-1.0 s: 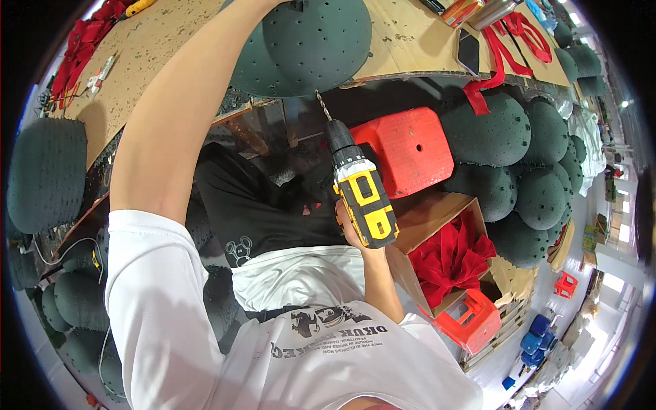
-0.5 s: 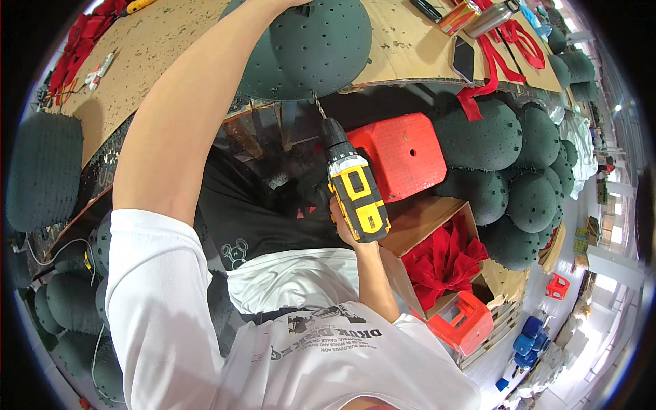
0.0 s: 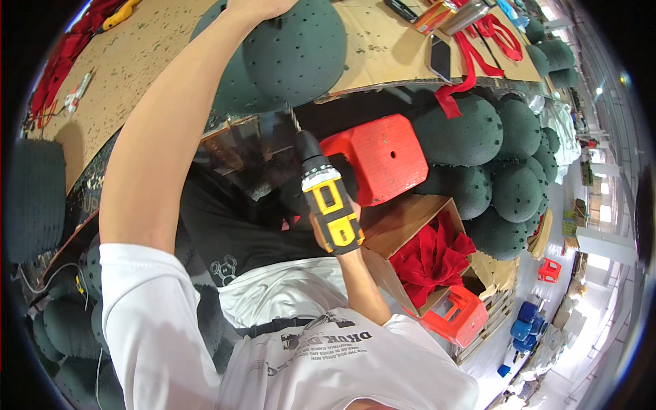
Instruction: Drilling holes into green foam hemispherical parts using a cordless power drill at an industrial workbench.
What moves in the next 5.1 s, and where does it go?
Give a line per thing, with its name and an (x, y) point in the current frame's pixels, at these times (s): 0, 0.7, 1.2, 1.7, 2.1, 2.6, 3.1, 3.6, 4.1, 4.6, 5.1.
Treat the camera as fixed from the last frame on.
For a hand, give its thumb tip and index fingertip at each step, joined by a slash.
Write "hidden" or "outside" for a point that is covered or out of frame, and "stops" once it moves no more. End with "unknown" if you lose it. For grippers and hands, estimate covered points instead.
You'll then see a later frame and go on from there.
yellow and black cordless drill: (328, 202) (301, 194) (302, 179) (329, 203) (371, 190) (375, 158) (401, 124) (332, 103) (369, 108) (454, 31) (409, 33)
right hand: (308, 208)/(316, 194) (293, 198)/(310, 189) (291, 193)/(305, 177) (309, 215)/(315, 197) (341, 213)/(341, 200) (345, 190)/(348, 171) (379, 171)/(376, 143) (346, 143)/(359, 109) (371, 158)/(385, 123) (419, 31)/(421, 24) (389, 29)/(395, 25)

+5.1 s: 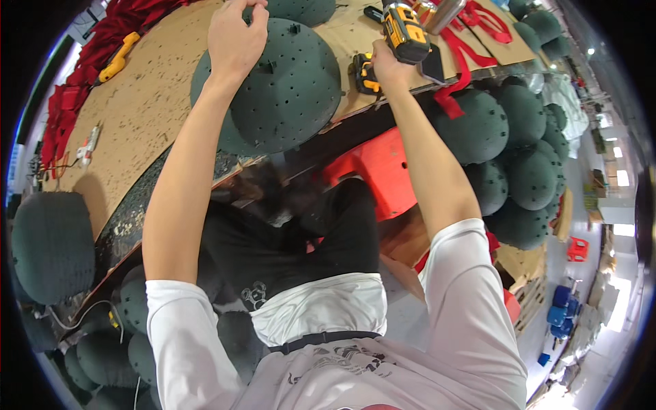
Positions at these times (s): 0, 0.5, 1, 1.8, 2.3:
yellow and black cordless drill: (395, 43) (384, 53) stops
left hand: (261, 10)/(261, 4) (276, 131)/(266, 103) (286, 169)/(289, 164) (291, 169)/(286, 164) (288, 165)/(281, 165)
right hand: (375, 44)/(381, 38) (372, 40)/(387, 34) (374, 40)/(389, 33) (378, 41)/(395, 37) (370, 39)/(389, 31)

